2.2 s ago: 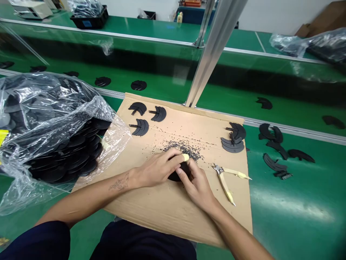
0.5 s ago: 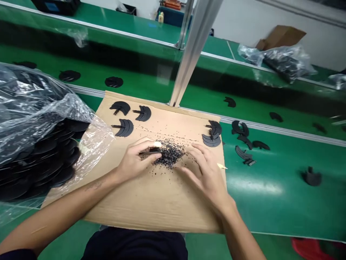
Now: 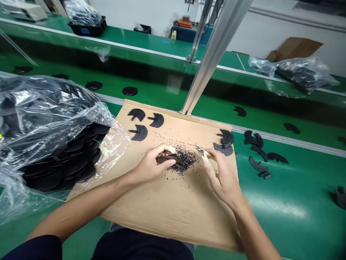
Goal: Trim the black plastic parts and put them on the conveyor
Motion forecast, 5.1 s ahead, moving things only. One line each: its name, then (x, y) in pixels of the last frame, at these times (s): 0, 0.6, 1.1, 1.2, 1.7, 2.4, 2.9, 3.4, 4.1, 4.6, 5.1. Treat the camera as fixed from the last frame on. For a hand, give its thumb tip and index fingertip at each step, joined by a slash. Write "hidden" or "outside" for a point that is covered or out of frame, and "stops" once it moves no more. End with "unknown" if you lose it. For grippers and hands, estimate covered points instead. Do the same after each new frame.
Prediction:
yellow-handled cutting pliers: (205, 156) (189, 166) (189, 167) (189, 167) (188, 165) (187, 171) (193, 165) (190, 166) (193, 166) (191, 164) (199, 160)
round black plastic part: (168, 158) (170, 161) (169, 162) (169, 162) (169, 162) (175, 159) (174, 161) (175, 164) (175, 166) (173, 164) (169, 151)
left hand: (174, 158)/(174, 153) (175, 162)/(177, 157) (176, 165)/(177, 159) (177, 166)/(177, 160) (175, 161)/(177, 155) (174, 158)/(169, 151) (170, 158)/(177, 154) (170, 160)/(179, 157) (173, 165)/(180, 160) (172, 165)/(181, 158) (169, 142)/(172, 148)
right hand: (203, 162)/(200, 151) (185, 169)/(184, 156) (185, 169)/(184, 158) (185, 169)/(184, 159) (184, 165)/(185, 155) (183, 173)/(181, 163) (189, 167)/(189, 157) (188, 167)/(188, 155) (190, 166)/(189, 158) (189, 165)/(188, 154) (195, 162)/(197, 152)

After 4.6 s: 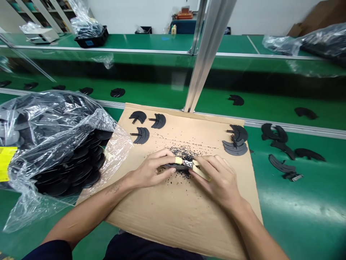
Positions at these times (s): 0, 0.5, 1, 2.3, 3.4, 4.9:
yellow-handled cutting pliers: (195, 166) (205, 163) (223, 194) (222, 180) stops
round black plastic part: (174, 167) (170, 153) (163, 91) (136, 97) stops
round black plastic part: hidden hidden hidden (98, 131) (180, 168) (179, 179)
crescent-shaped black plastic part: (236, 100) (236, 100) (236, 100) hidden (187, 171) (177, 179)
left hand: (174, 168)/(183, 160) (167, 143)/(174, 149) (163, 97)/(166, 90) (99, 138)/(100, 138) (179, 164)/(182, 153) (181, 180)/(185, 173)
right hand: (193, 167)/(191, 155) (200, 164)/(201, 152) (217, 197)/(220, 179) unknown

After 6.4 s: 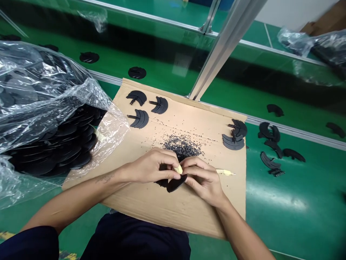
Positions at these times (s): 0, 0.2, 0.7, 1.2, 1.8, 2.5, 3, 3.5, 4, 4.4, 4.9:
yellow-handled cutting pliers: (221, 172) (221, 172) (214, 179) (225, 142) (198, 162) (199, 164) (198, 161) (205, 166) (209, 162) (200, 163) (201, 165)
round black plastic part: (176, 181) (177, 173) (176, 158) (176, 152) (174, 157) (175, 159) (175, 159) (180, 155) (180, 157) (182, 162) (183, 163)
crescent-shaped black plastic part: (174, 182) (179, 172) hidden hidden hidden hidden hidden hidden hidden hidden hidden
left hand: (182, 175)/(181, 176) (185, 168)/(187, 168) (183, 160)/(188, 153) (180, 155)/(183, 146) (183, 162)/(185, 154) (184, 165)/(185, 157) (181, 161)/(188, 153) (179, 155)/(178, 148) (172, 152)/(185, 149) (177, 157)/(187, 153) (179, 160)/(187, 155)
right hand: (183, 175)/(180, 175) (188, 170)/(185, 169) (209, 179)/(216, 160) (235, 137)/(201, 136) (192, 160)/(191, 151) (194, 161)/(191, 155) (196, 156)/(193, 149) (192, 161)/(192, 158) (201, 157)/(197, 153) (197, 158)/(192, 152) (198, 159)/(192, 152)

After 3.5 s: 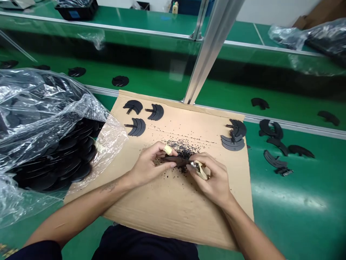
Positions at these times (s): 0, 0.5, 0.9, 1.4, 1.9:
round black plastic part: (176, 160) (176, 162) (178, 167) (179, 168) (180, 171)
left hand: (175, 160)/(173, 153) (168, 158)/(180, 153) (173, 162)/(182, 157) (175, 165)/(182, 159) (175, 167)/(184, 160)
right hand: (188, 165)/(188, 162) (197, 160)/(193, 156) (194, 162)/(189, 156) (195, 162)/(189, 156) (198, 163)/(190, 160)

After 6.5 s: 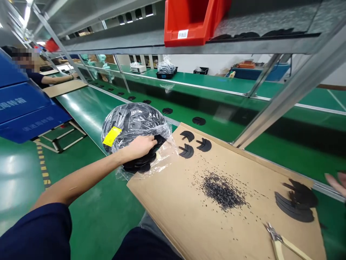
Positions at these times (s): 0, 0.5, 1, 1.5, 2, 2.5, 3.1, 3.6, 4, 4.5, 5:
round black plastic part: (159, 141) (166, 146) (228, 194) (215, 199) (218, 201) (221, 204) (221, 205) (220, 203) (219, 208) (216, 210) (213, 211)
crescent-shaped black plastic part: (288, 190) (267, 221) (234, 212) (230, 210) (226, 205) (228, 207) (228, 207) (224, 205) (222, 210) (219, 212) (212, 213)
left hand: (150, 144)/(152, 147) (164, 142)/(165, 143) (218, 195)/(225, 194) (217, 197)/(223, 193) (215, 188)/(206, 187) (217, 196)/(207, 196) (220, 200)/(220, 193) (219, 203)/(221, 199) (222, 212)/(228, 203) (223, 216)/(227, 206) (219, 206)/(220, 206)

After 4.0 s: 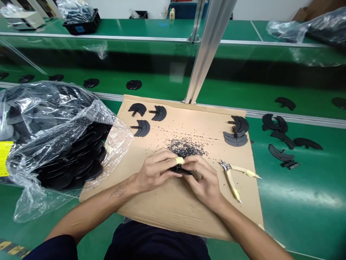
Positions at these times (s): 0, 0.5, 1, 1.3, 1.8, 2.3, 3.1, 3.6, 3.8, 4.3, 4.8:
yellow-handled cutting pliers: (232, 173) (232, 173) (232, 173) (232, 173) (234, 177) (199, 144) (195, 163) (194, 160) (203, 160) (208, 162) (198, 164)
round black plastic part: (180, 170) (177, 174) (174, 177) (178, 168) (169, 155) (166, 155) (174, 159) (170, 159) (172, 151) (174, 156) (178, 163)
crescent-shaped black plastic part: (183, 170) (180, 174) (173, 179) (181, 167) hidden hidden hidden hidden hidden hidden hidden
left hand: (182, 173)/(186, 162) (183, 176)/(185, 166) (178, 169)/(180, 168) (177, 171)/(183, 163) (174, 148)/(174, 147) (176, 157)/(176, 149) (177, 163)/(179, 155) (176, 157)/(177, 150) (170, 147)/(163, 141) (174, 157)/(177, 151) (175, 161)/(180, 156)
right hand: (183, 169)/(180, 170) (181, 171)/(180, 175) (181, 173)/(179, 164) (183, 165)/(184, 167) (233, 185)/(243, 166) (203, 149)/(196, 145) (193, 166)/(192, 154) (193, 163)/(193, 150) (200, 160)/(193, 152) (204, 168)/(198, 154) (195, 168)/(196, 152)

